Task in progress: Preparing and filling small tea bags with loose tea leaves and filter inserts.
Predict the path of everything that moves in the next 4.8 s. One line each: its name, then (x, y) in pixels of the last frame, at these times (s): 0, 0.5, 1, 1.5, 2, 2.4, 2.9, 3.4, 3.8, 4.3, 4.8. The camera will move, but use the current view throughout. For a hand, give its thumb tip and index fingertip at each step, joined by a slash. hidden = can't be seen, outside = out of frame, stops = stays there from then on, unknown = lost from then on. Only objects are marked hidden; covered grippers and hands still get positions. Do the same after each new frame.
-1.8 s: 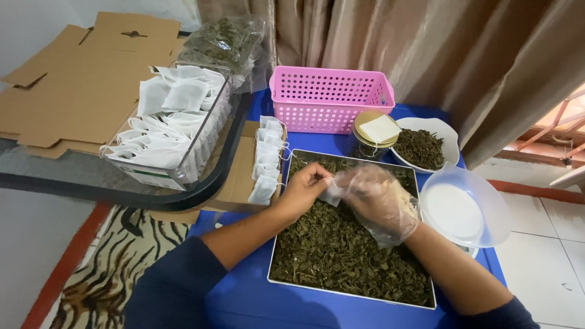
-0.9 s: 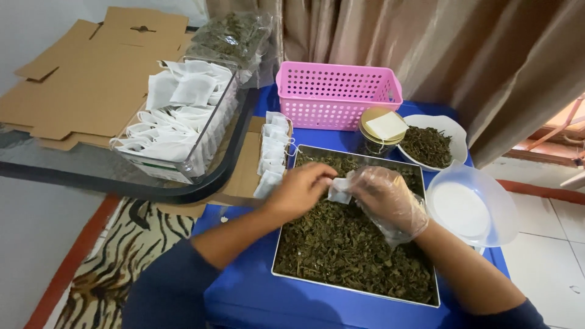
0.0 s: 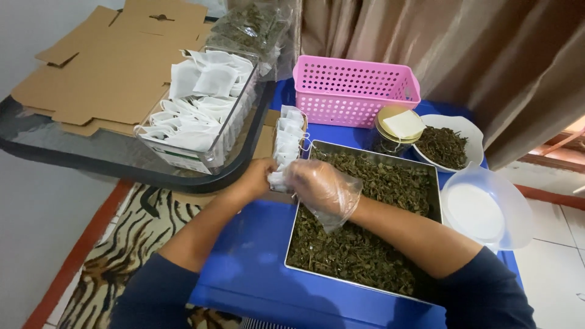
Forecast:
white drawstring tea bag: (403, 124) (403, 124) (403, 124) (394, 121) (372, 158) (361, 192) (362, 193) (365, 184) (372, 181) (371, 182) (372, 187)
left hand: (279, 180)/(280, 175) (279, 176)/(280, 175) (270, 171)/(282, 141) (374, 229)/(380, 201) (368, 199)/(363, 183) (361, 183)/(359, 177) (360, 184)/(354, 183) (359, 184)/(355, 183) (366, 185)/(364, 184) (361, 188)/(361, 185) (366, 191)/(362, 184)
right hand: (288, 176)/(292, 178) (281, 173)/(285, 174) (375, 159)/(382, 159) (385, 139)/(400, 139) (378, 172)/(382, 171) (357, 190)/(364, 182) (368, 185)/(379, 190) (369, 181)/(375, 187) (373, 179)/(381, 186) (365, 187)/(370, 183) (367, 188)/(370, 184)

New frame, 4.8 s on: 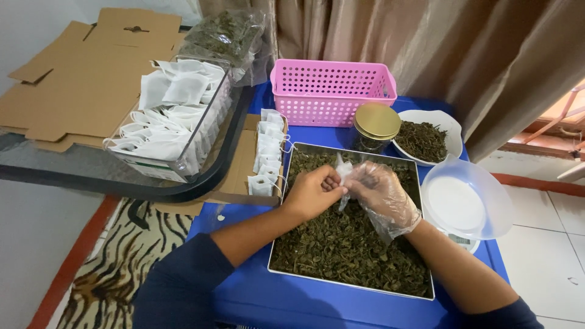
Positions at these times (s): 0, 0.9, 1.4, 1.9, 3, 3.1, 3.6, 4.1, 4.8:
white drawstring tea bag: (344, 185) (339, 184) (341, 184) (343, 184) (324, 164) (324, 164) (332, 171) (331, 168) (324, 165)
left hand: (341, 188)/(338, 182) (331, 181)/(333, 181) (333, 184)/(336, 184) (339, 181)/(344, 174) (319, 163)/(320, 161) (318, 161)/(320, 161) (327, 170)/(330, 166) (325, 169)/(328, 166) (321, 165)/(322, 162)
right hand: (341, 185)/(344, 182) (348, 190)/(346, 192) (343, 192)/(348, 197) (340, 192)/(345, 191) (341, 171)/(346, 174) (350, 170)/(354, 169) (343, 162)/(352, 166) (357, 164)/(371, 167) (347, 169)/(360, 175)

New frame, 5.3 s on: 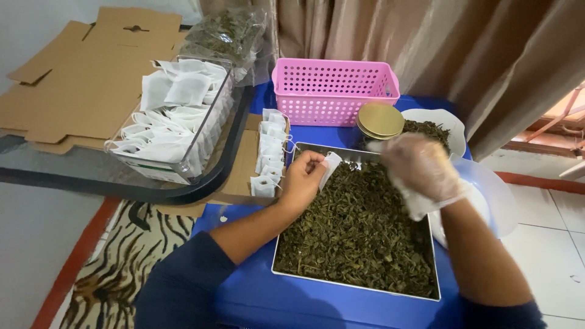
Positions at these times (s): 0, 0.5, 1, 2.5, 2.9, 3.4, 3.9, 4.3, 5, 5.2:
white drawstring tea bag: (330, 166) (332, 167) (332, 167) (336, 169) (336, 167) (335, 168) (335, 168) (340, 175) (338, 184) (339, 180)
left hand: (324, 165)/(325, 163) (327, 164)/(328, 162) (324, 164)/(326, 162) (328, 169)/(331, 166) (327, 167)/(330, 165) (327, 167)/(330, 165) (327, 168)/(330, 165) (333, 172)/(338, 171) stops
right hand: (401, 149)/(411, 160) (412, 117)/(437, 145) (355, 184)/(364, 183) (357, 166)/(362, 166) (362, 158)/(364, 152) (365, 167)/(366, 163) (353, 161)/(364, 166) (342, 178)/(348, 168) (345, 176)/(354, 173) (350, 173)/(355, 161)

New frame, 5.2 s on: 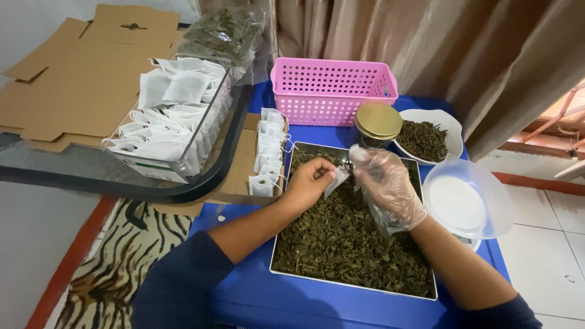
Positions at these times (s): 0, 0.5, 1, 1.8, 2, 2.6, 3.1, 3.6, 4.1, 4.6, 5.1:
white drawstring tea bag: (336, 180) (338, 183) (331, 169) (338, 182) (339, 183) (333, 183) (336, 186) (337, 183) (334, 181) (338, 183) (332, 171)
left hand: (331, 174)/(335, 173) (335, 178)/(339, 176) (325, 165)/(328, 162) (333, 174)/(337, 173) (334, 176)/(338, 173) (332, 174)/(336, 172) (335, 176)/(339, 175) (334, 173)/(340, 172) (333, 169)/(335, 172) (331, 168)/(333, 171) (321, 158)/(324, 161)
right hand: (347, 173)/(352, 161) (346, 178)/(357, 173) (345, 175)/(355, 163) (350, 167)/(357, 157) (352, 167)/(362, 162) (347, 180)/(349, 181) (343, 180)/(346, 173) (346, 181)/(348, 175) (340, 184)/(345, 184) (333, 182)/(347, 182) (337, 188)/(348, 195)

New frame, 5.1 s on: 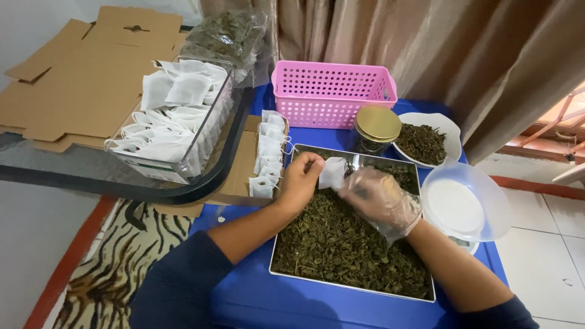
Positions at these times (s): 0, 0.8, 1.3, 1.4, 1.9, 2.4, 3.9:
white drawstring tea bag: (332, 174) (337, 176) (340, 180) (340, 181) (344, 189) (343, 188) (340, 183)
left hand: (321, 161)/(324, 164) (325, 163)/(327, 164) (329, 167)/(332, 168) (331, 169)/(333, 170) (340, 178)/(342, 179) (340, 176)/(340, 179) (334, 172)/(334, 174)
right hand: (336, 190)/(347, 197) (323, 220)/(325, 216) (351, 192)/(362, 195) (358, 177)/(364, 180) (352, 183)/(353, 181) (344, 187)/(354, 185) (369, 180)/(366, 181)

